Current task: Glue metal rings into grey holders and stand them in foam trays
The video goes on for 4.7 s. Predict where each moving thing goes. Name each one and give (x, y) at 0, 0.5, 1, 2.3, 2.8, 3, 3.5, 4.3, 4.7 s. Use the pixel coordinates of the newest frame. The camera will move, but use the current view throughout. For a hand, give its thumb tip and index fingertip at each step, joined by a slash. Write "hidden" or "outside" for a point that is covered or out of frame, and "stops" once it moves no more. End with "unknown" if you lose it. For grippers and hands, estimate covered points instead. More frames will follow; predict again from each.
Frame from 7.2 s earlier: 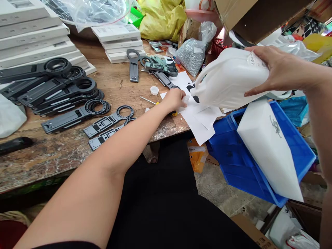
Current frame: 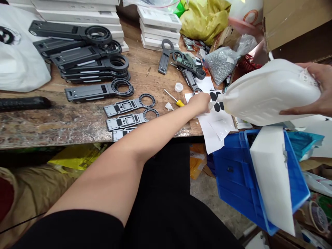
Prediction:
white plastic jug: hidden hidden (262, 99) (291, 81) (328, 14) (262, 44) (218, 82) (189, 30) outside
small translucent glue bottle: (211, 105) (209, 105) (212, 99) (198, 82) (158, 77) (157, 76) (157, 78) stops
round white jug cap: (178, 87) (178, 87) (178, 87) (178, 87) (178, 87) (178, 87) (178, 87) (178, 87) outside
left hand: (207, 112)/(207, 104) (207, 112)/(207, 104) (210, 107)/(209, 98) (197, 90)/(192, 85) (159, 85)/(154, 78) (157, 86)/(154, 80) (194, 84)/(190, 36) unknown

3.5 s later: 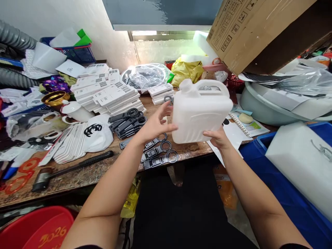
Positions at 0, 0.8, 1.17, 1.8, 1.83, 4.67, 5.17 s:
white plastic jug: (200, 113) (168, 104) (150, 100) (152, 95) (152, 95) outside outside
round white jug cap: (182, 120) (182, 120) (191, 68) (168, 59) (168, 59) outside outside
right hand: (202, 133)/(206, 113) (184, 122)/(179, 116) (187, 69)/(181, 55) (164, 72)/(158, 56) (164, 72)/(160, 57) (16, 151)/(12, 130) (53, 132)/(50, 119)

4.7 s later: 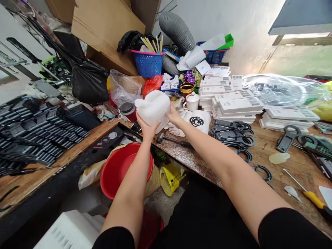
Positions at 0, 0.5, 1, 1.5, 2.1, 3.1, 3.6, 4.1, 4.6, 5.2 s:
white plastic jug: (154, 109) (154, 106) (179, 119) stops
small translucent glue bottle: (279, 158) (279, 158) (279, 158) (276, 153) (275, 155) (276, 154) (277, 154) (278, 153) (280, 153) (286, 157)
white pointed nozzle cap: (292, 192) (292, 192) (292, 192) (299, 176) (284, 152) (288, 152) (287, 150) (287, 151) (291, 151) (300, 156)
left hand: (161, 121)/(136, 111) (160, 123)/(134, 113) (254, 165)/(252, 153) (278, 162)/(277, 153) (281, 162)/(279, 157) (283, 163)/(277, 158) (280, 162)/(277, 157) (278, 160)/(277, 158) (283, 162)/(280, 157) (289, 168)/(287, 162)
right hand: (164, 114)/(167, 100) (205, 119)/(201, 107) (326, 192)/(318, 184) (294, 176)/(291, 171) (292, 156)/(281, 154) (283, 155)/(281, 150) (280, 151)/(283, 152) (281, 151)/(285, 150) (281, 155)/(282, 151) (295, 160)/(293, 160)

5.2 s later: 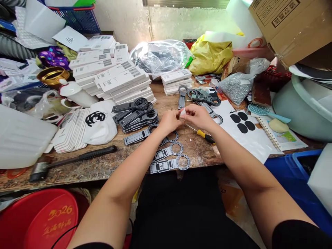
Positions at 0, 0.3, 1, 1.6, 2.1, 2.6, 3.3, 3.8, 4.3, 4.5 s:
small translucent glue bottle: (182, 116) (192, 130) (193, 131) (193, 132) (193, 132) (197, 133) (199, 135) (200, 125) (202, 136) (201, 131)
white pointed nozzle cap: (183, 112) (195, 127) (197, 129) (196, 130) (197, 130) (199, 130) (199, 132) (204, 122) (205, 133) (204, 128)
left hand: (185, 124)/(184, 119) (196, 138)/(194, 134) (196, 139)/(195, 135) (195, 139)/(195, 135) (195, 138)/(197, 136) (201, 144)/(197, 134) (207, 152)/(197, 144) (202, 133)/(199, 132) (210, 150)/(199, 144) (210, 143)/(199, 141)
right hand: (182, 117)/(182, 117) (192, 132)/(193, 131) (194, 134)/(196, 133) (194, 134)/(192, 130) (192, 133)/(196, 133) (194, 137)/(198, 132) (190, 139)/(200, 137) (195, 121)/(206, 130) (194, 139)/(205, 137) (194, 129)/(204, 134)

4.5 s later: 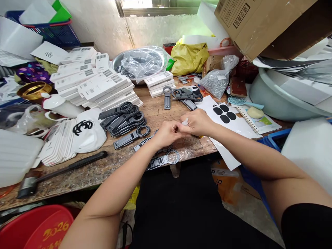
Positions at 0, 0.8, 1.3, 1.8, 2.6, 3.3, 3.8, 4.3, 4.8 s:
small translucent glue bottle: (183, 125) (173, 125) (176, 138) (179, 138) (173, 133) (192, 137) (182, 142) (176, 146) (174, 154)
white pointed nozzle cap: (185, 122) (173, 118) (176, 131) (179, 132) (167, 125) (183, 142) (173, 148) (167, 150) (165, 156)
left hand: (191, 135)/(183, 134) (184, 128)/(176, 131) (184, 149)/(182, 140) (186, 152)/(181, 145) (183, 135)/(178, 131) (164, 165)/(166, 161) stops
right hand: (176, 124)/(187, 128) (180, 126)/(179, 123) (177, 137)/(171, 130) (176, 141)/(172, 140) (174, 142)/(173, 128) (188, 137)/(188, 136) (175, 145)/(176, 140) (168, 152)/(169, 146) (166, 159)/(166, 152)

